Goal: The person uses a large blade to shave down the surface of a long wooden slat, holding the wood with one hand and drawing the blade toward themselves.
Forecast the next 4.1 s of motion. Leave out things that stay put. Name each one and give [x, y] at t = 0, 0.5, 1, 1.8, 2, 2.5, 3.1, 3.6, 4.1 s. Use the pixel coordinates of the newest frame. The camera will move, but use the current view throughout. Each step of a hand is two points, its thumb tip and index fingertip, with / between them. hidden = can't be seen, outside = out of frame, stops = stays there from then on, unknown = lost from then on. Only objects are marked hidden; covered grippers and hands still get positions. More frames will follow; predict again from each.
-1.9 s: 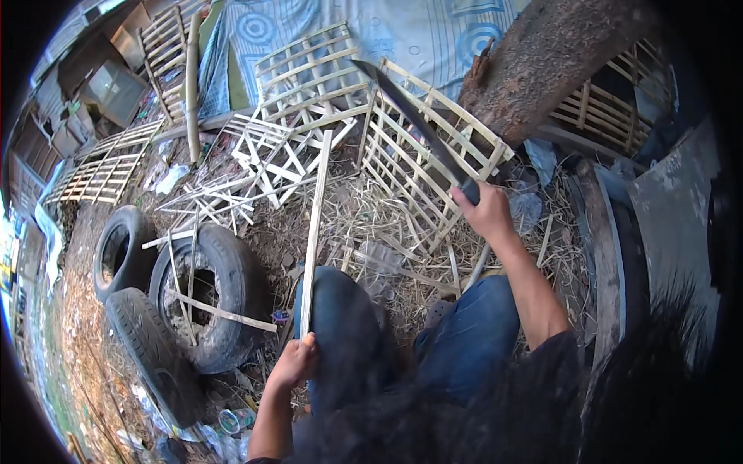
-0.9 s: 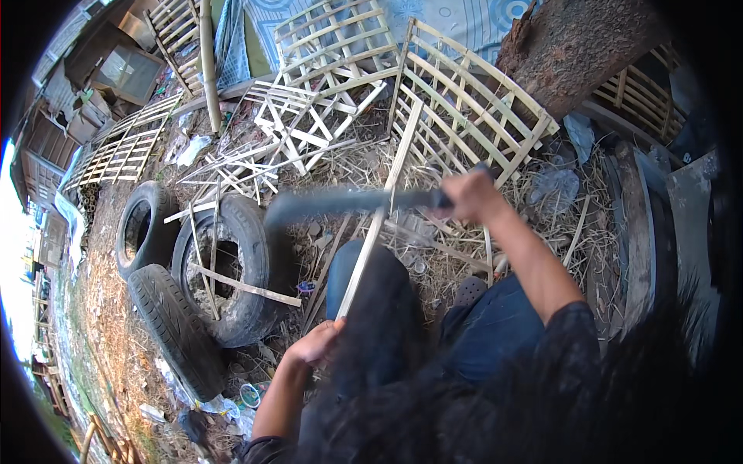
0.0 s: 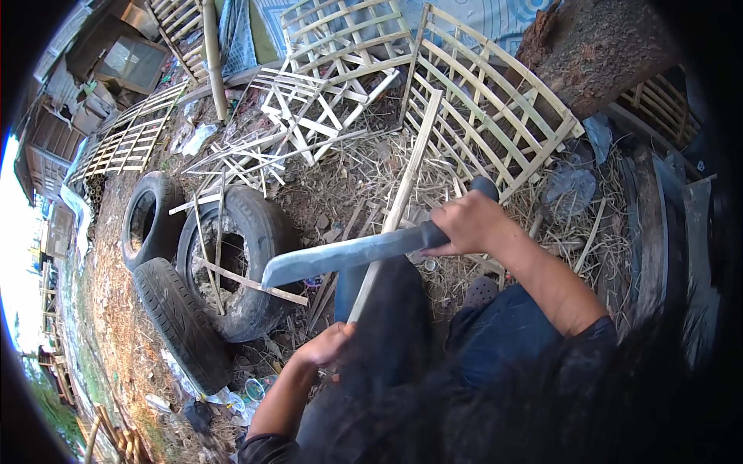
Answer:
machete with dark handle: [377, 246] [422, 119] [497, 69] [378, 212] [423, 129] [380, 215] [382, 194] [409, 148] [363, 191]
long pale bamboo slat: [395, 209] [399, 205] [397, 198] [399, 221] [400, 223] [398, 221] [407, 220] [400, 221] [383, 204]
left hand: [350, 324]/[344, 346] [354, 317]/[347, 343] [349, 321]/[344, 342] [367, 341]/[350, 361] [367, 339]/[353, 358] [362, 329]/[345, 354] [373, 330]/[355, 356] [369, 330]/[351, 354] [372, 324]/[361, 348]
right hand: [429, 255]/[452, 224] [470, 168]/[495, 167] [517, 130]/[530, 145] [432, 243]/[465, 221] [473, 182]/[500, 183] [434, 237]/[459, 212] [448, 223]/[474, 206] [465, 191]/[490, 188] [426, 256]/[445, 244]

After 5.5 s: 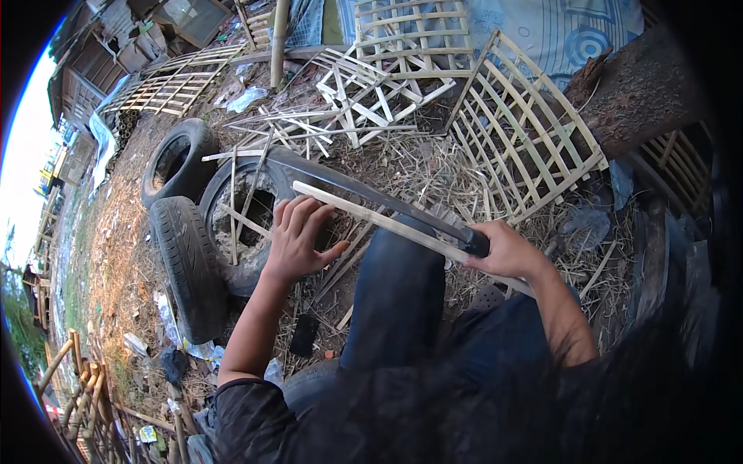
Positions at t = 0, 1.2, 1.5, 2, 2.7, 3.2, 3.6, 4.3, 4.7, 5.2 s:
machete with dark handle: [389, 202] [408, 241] [416, 224] [417, 216] [483, 140] [530, 118] [408, 216] [420, 199] [443, 170] [435, 201]
long pale bamboo slat: [416, 235] [449, 222] [451, 220] [456, 222] [443, 215] [444, 205] [442, 208] [443, 213] [444, 214] [451, 216]
left hand: [344, 238]/[330, 206] [387, 303]/[367, 318] [395, 305]/[373, 312] [398, 303]/[371, 314] [393, 297]/[364, 315] [389, 298]/[363, 312] [392, 309]/[372, 313] [393, 305]/[367, 303] stops
right hand: [468, 265]/[465, 246] [452, 270]/[484, 256] [460, 263]/[494, 250] [466, 250]/[496, 240] [508, 198]/[531, 201] [536, 173]/[550, 187] [457, 245]/[486, 235] [459, 238]/[491, 226] [483, 220]/[511, 215] [476, 235]/[504, 224]

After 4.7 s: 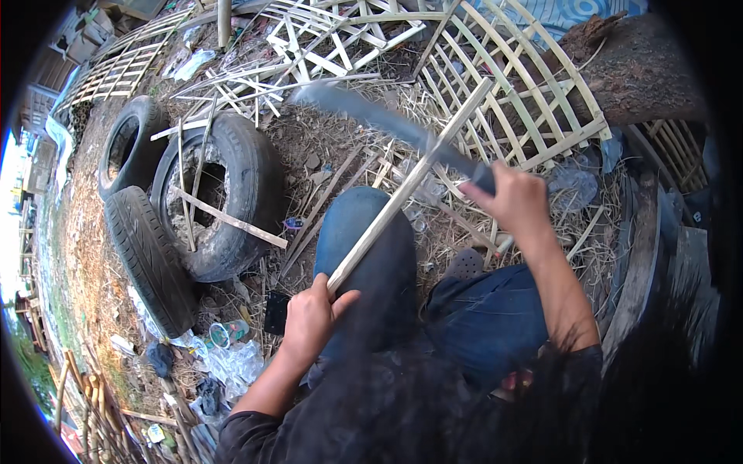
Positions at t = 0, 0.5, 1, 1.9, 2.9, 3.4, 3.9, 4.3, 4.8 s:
machete with dark handle: [409, 132] [399, 170] [462, 87] [403, 132] [410, 137] [396, 151] [390, 175] [417, 136] [441, 109]
right hand: [460, 195]/[493, 188] [451, 212]/[485, 197] [485, 169]/[506, 175] [457, 195]/[485, 192] [452, 192]/[486, 185] [451, 198]/[485, 196] [454, 202]/[486, 192] [468, 178]/[495, 176] [481, 164]/[507, 168]

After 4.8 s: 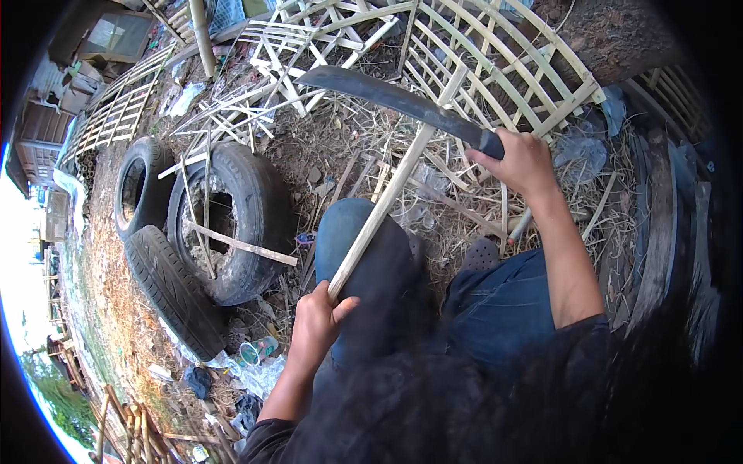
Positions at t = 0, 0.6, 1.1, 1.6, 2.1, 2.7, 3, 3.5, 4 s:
machete with dark handle: [416, 107] [445, 91] [527, 69] [361, 181] [374, 149] [426, 83] [450, 63] [355, 209] [365, 191]
long pale bamboo slat: [398, 182] [424, 183] [408, 192] [394, 188] [413, 181] [398, 189] [395, 191] [405, 193] [400, 188]
left hand: [361, 301]/[330, 305] [362, 300]/[329, 303] [361, 308]/[332, 313] [362, 306]/[338, 317] [365, 302]/[341, 310] [365, 302]/[339, 315] [357, 299]/[334, 315] [332, 292]/[336, 324] [324, 294]/[331, 325]
right hand: [468, 155]/[498, 154] [486, 150]/[513, 163] [532, 126]/[515, 158] [422, 216]/[456, 190] [443, 196]/[474, 180] [473, 147]/[506, 150] [490, 129]/[516, 140] [422, 232]/[450, 203] [433, 214]/[465, 192]

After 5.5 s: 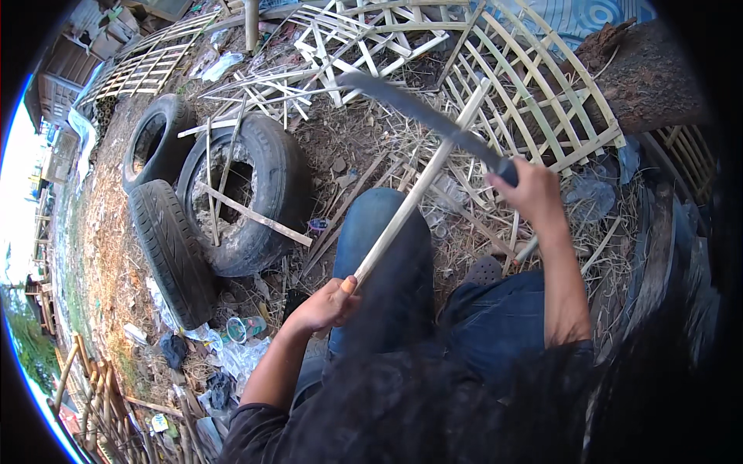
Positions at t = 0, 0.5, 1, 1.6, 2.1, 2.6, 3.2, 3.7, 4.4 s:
machete with dark handle: [439, 123] [382, 208] [425, 156] [481, 98] [482, 109] [476, 162] [496, 150] [421, 168] [500, 91]
long pale bamboo slat: [421, 186] [432, 178] [445, 178] [431, 169] [429, 129] [329, 198] [391, 248] [432, 206] [421, 178]
left hand: [355, 274]/[354, 305] [364, 273]/[358, 307] [368, 267]/[356, 305] [360, 266]/[356, 302] [389, 280]/[386, 296] [402, 259]/[429, 267] [312, 240]/[287, 222] [357, 280]/[339, 289] [375, 279]/[353, 291]
right hand: [480, 189]/[505, 181] [437, 241]/[472, 221] [485, 202]/[517, 196] [512, 176]/[525, 186] [498, 212]/[513, 221] [448, 295]/[467, 287] [517, 284]/[531, 269] [491, 241]/[505, 225] [509, 161]/[526, 174]

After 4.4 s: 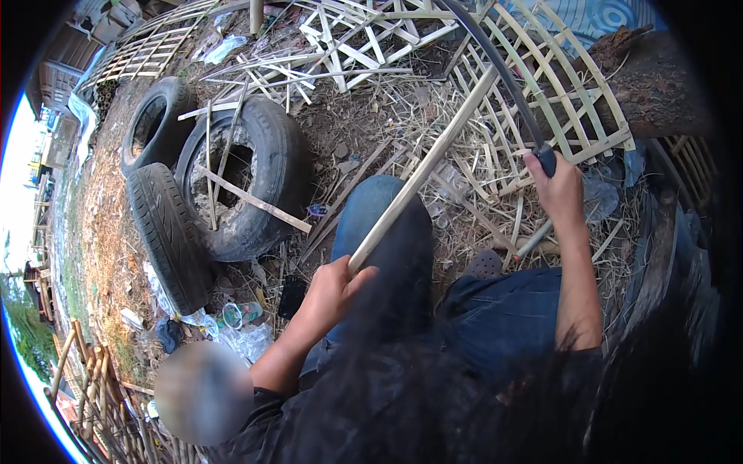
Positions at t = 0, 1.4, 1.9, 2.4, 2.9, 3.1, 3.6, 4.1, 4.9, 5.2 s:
machete with dark handle: [511, 84] [373, 187] [380, 192] [409, 161] [398, 155] [426, 135] [462, 96] [537, 90] [558, 110] [540, 139]
long pale bamboo slat: [426, 168] [446, 174] [450, 176] [437, 168] [438, 161] [423, 161] [435, 175] [438, 170] [456, 175] [454, 185]
left hand: [375, 270]/[352, 281] [389, 265]/[365, 281] [387, 267]/[362, 280] [378, 260]/[358, 282] [371, 254]/[349, 280] [373, 260]/[351, 282] [383, 271]/[353, 284] [378, 267]/[353, 279] [381, 274]/[352, 277] [384, 280]/[356, 278]
right hand: [517, 156]/[533, 170] [438, 232]/[471, 221] [443, 233]/[480, 219] [461, 221]/[494, 206] [457, 203]/[489, 195] [471, 195]/[498, 185] [485, 172]/[510, 173] [539, 155]/[553, 171] [549, 163]/[550, 182] [525, 207]/[520, 221]

